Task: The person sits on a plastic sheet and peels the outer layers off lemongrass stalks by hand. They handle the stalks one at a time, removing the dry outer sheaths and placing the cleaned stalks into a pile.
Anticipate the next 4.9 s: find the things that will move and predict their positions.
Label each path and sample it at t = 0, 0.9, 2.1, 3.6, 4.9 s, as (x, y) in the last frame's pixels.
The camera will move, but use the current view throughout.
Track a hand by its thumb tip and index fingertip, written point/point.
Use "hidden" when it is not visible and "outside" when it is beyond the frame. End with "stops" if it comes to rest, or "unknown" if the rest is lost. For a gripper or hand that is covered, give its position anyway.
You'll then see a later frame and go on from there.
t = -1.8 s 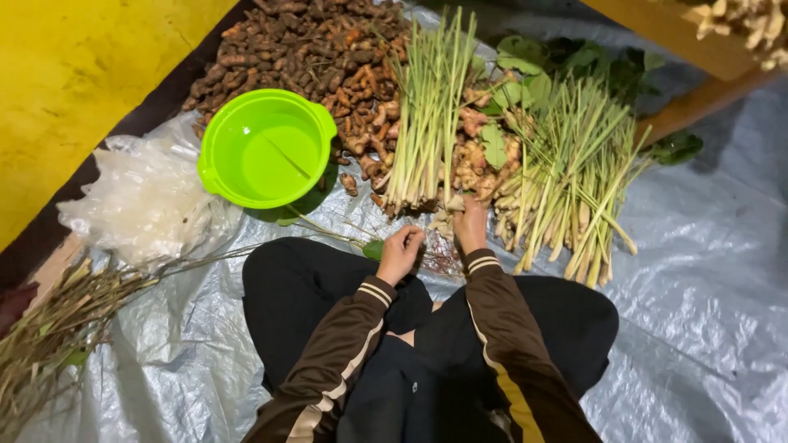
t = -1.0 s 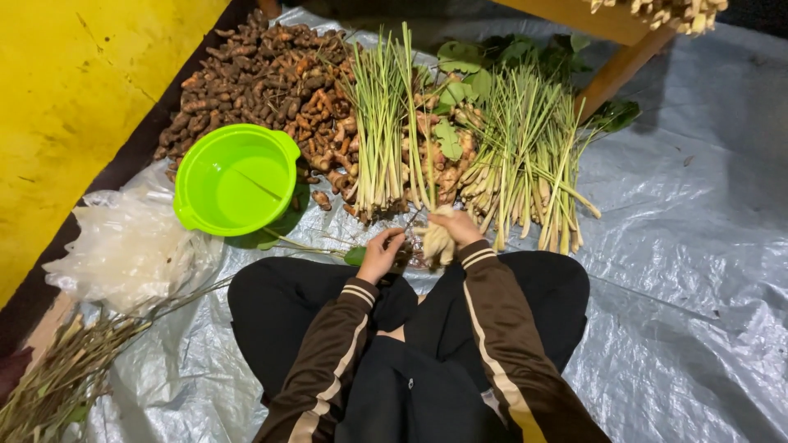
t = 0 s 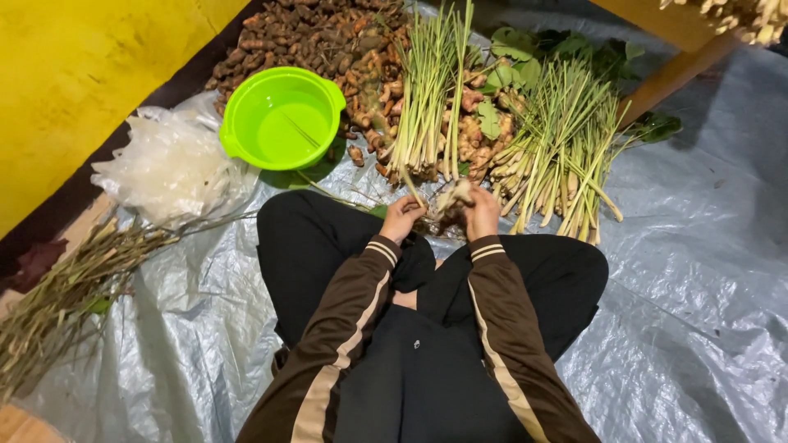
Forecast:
beige wiping cloth: (452, 198) (447, 196) (493, 190) (432, 230) (499, 235)
lemongrass stalk: (400, 141) (517, 109) (517, 177) (435, 131) (445, 114)
left hand: (427, 210)/(423, 198) (446, 203)/(437, 185) (421, 248)/(422, 244) (431, 212)/(430, 207) (447, 201)/(447, 180)
right hand: (470, 189)/(471, 182) (444, 191)/(449, 188) (496, 189)/(497, 183) (433, 228)/(437, 222) (515, 237)/(516, 241)

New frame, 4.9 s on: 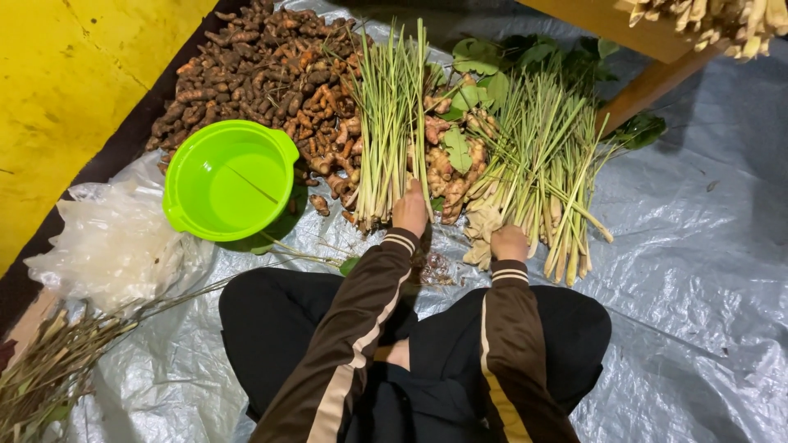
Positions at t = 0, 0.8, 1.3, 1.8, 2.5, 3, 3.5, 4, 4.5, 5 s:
beige wiping cloth: (481, 231) (426, 242) (429, 232) (403, 254) (467, 206) (430, 216) (394, 249) (398, 262) stops
lemongrass stalk: (523, 166) (416, 146) (426, 146) (449, 157) (486, 197) (481, 176) (455, 142) (375, 150) (351, 149) (325, 153)
left hand: (419, 207)/(417, 186) (414, 255)/(415, 249) (398, 257)/(399, 236) (396, 259)/(399, 252) (399, 253)/(397, 251) (395, 250)/(397, 245) (392, 249)/(390, 248) (393, 244)/(393, 235) stops
right hand: (497, 232)/(500, 236) (437, 225)/(427, 211) (439, 227)/(432, 216) (403, 245)/(404, 244) (481, 204)/(480, 201) (438, 217)/(435, 215) (398, 248)/(394, 243) stops

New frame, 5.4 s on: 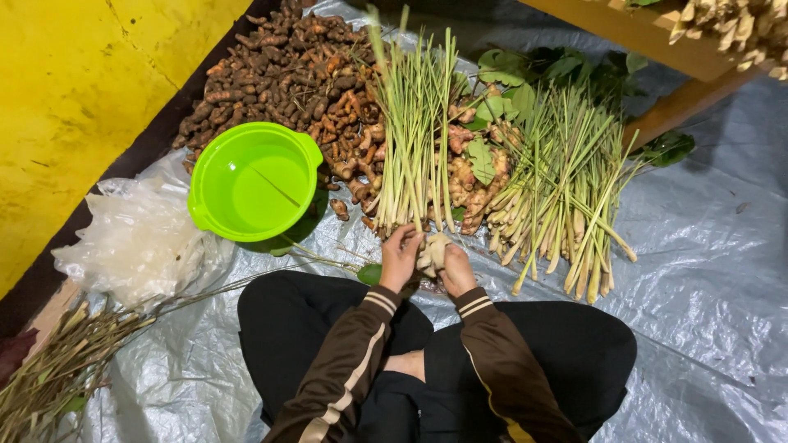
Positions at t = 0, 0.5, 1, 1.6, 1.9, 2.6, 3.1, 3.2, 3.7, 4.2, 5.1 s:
beige wiping cloth: (432, 253) (508, 226) (514, 230) (478, 224) (446, 234) (458, 229) (420, 253) (425, 250) (488, 218) (432, 237) (432, 242)
lemongrass stalk: (400, 141) (423, 131) (424, 126) hidden hidden hidden hidden hidden hidden hidden hidden
lemongrass stalk: hidden hidden (547, 168) (511, 172) (468, 178) (448, 136) (471, 155) (483, 160) (515, 203) (492, 151) (438, 135)
left hand: (421, 235)/(417, 227) (439, 217)/(440, 209) (445, 225)/(438, 214) (426, 258)/(425, 247) (430, 271)/(432, 259) (415, 254)/(414, 245) (411, 262)/(413, 253) (416, 260)/(417, 252) (418, 260)/(416, 255) (418, 258)/(418, 252) (416, 256)/(416, 244)
right hand: (444, 243)/(434, 242) (519, 223)/(530, 222) (526, 235)/(527, 239) (486, 227)/(493, 214) (458, 240)/(458, 223) (467, 235)/(470, 214) (420, 252)/(420, 241) (425, 250)/(425, 238) (492, 223)/(502, 209) (429, 239)/(432, 227) (438, 240)/(437, 226)

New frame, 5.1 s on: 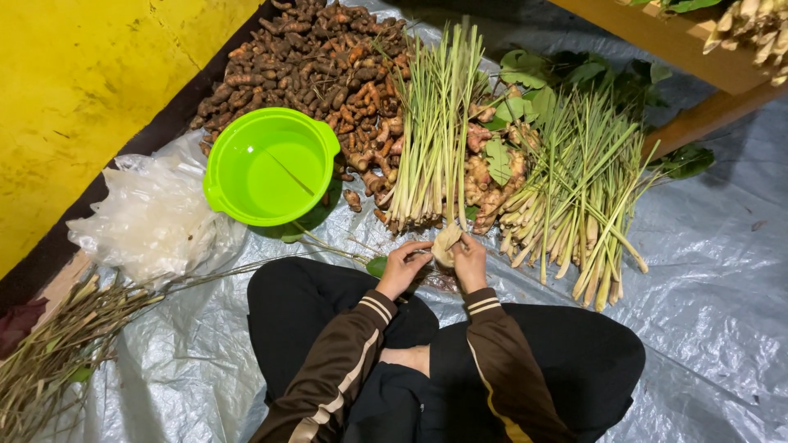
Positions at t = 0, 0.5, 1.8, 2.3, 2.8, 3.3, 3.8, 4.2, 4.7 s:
beige wiping cloth: (447, 242) (453, 234) (589, 248) (576, 247) (507, 245) (469, 258) (474, 253) (456, 260) (462, 258)
lemongrass stalk: (461, 135) (462, 141) (468, 162) (468, 162) (468, 162) (468, 162) hidden hidden hidden
lemongrass stalk: hidden hidden (553, 212) (546, 214) (524, 172) (518, 201) (532, 199) (502, 180) (513, 190)
left hand: (431, 255)/(432, 243) (431, 255)/(429, 241) (556, 289)/(557, 276) (546, 279)/(542, 269) (478, 250)/(477, 238) (454, 267)/(452, 262) (450, 266)/(449, 258) stops
right hand: (454, 241)/(454, 227) (461, 230)/(462, 221) (610, 259)/(610, 252) (607, 251)/(604, 250) (530, 238)/(527, 231) (475, 243)/(477, 237) (475, 238)/(478, 234) (449, 251)/(453, 243) (455, 248)/(461, 244)

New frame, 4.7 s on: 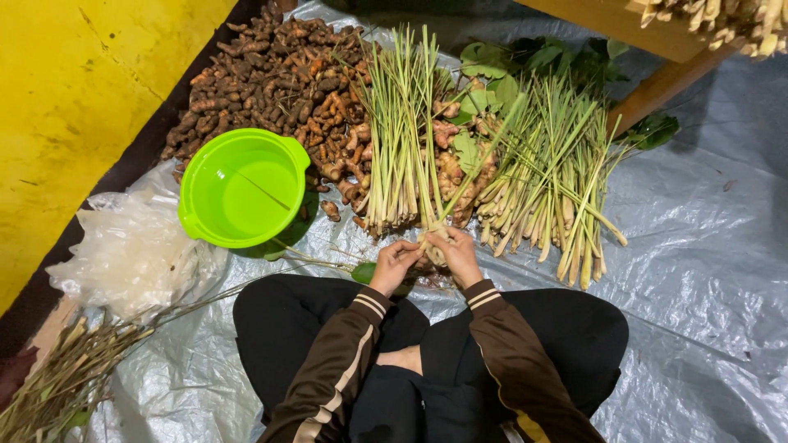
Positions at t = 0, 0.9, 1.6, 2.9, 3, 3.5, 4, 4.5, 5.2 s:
beige wiping cloth: (433, 244) (490, 217) (426, 245) (431, 246) (433, 246) (429, 247) (437, 245) (463, 229) (499, 217)
lemongrass stalk: (474, 172) (509, 196) (451, 171) (349, 177) (350, 181) (350, 182) (364, 166) (404, 133) (412, 134)
left hand: (423, 251)/(421, 244) (418, 250)/(418, 246) (414, 244)/(413, 245) (413, 231)/(409, 224) (411, 231)/(410, 224) (415, 231)/(414, 224) (418, 226)/(419, 217) (433, 208)/(421, 200) (438, 213)/(432, 209)
right hand: (425, 235)/(431, 231) (496, 204)/(498, 201) (414, 240)/(417, 231) (422, 234)/(426, 230) (425, 230)/(427, 227) (421, 235)/(423, 231) (434, 223)/(431, 227) (455, 217)/(460, 213) (496, 211)/(506, 217)

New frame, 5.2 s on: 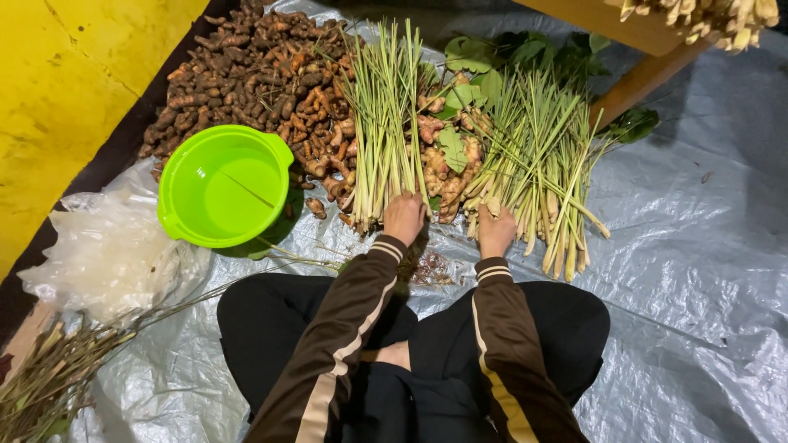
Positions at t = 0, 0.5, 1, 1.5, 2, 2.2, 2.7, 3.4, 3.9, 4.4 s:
beige wiping cloth: (485, 212) (436, 254) (425, 253) (421, 259) (409, 252) (410, 237) (396, 243) (422, 235) (421, 233) (402, 258)
lemongrass stalk: (517, 148) (500, 162) (467, 174) (400, 158) (424, 153) (399, 154) (431, 160) (475, 168) (483, 168) (467, 174)
left hand: (424, 209)/(419, 205) (435, 218)/(436, 217) (390, 238)/(393, 230) (386, 239)/(388, 223) (389, 239)/(388, 224) (387, 236)/(387, 223) (396, 243)/(395, 228) (405, 248)/(403, 241) (402, 246)/(400, 238) (394, 242)/(395, 240)
right hand: (482, 206)/(493, 212) (418, 242)/(420, 241) (425, 235)/(421, 219) (426, 239)/(433, 217) (416, 256)/(421, 256) (426, 224)/(422, 223) (396, 244)/(413, 204) (436, 213)/(436, 213) (431, 218)/(437, 210) (398, 234)/(394, 234)

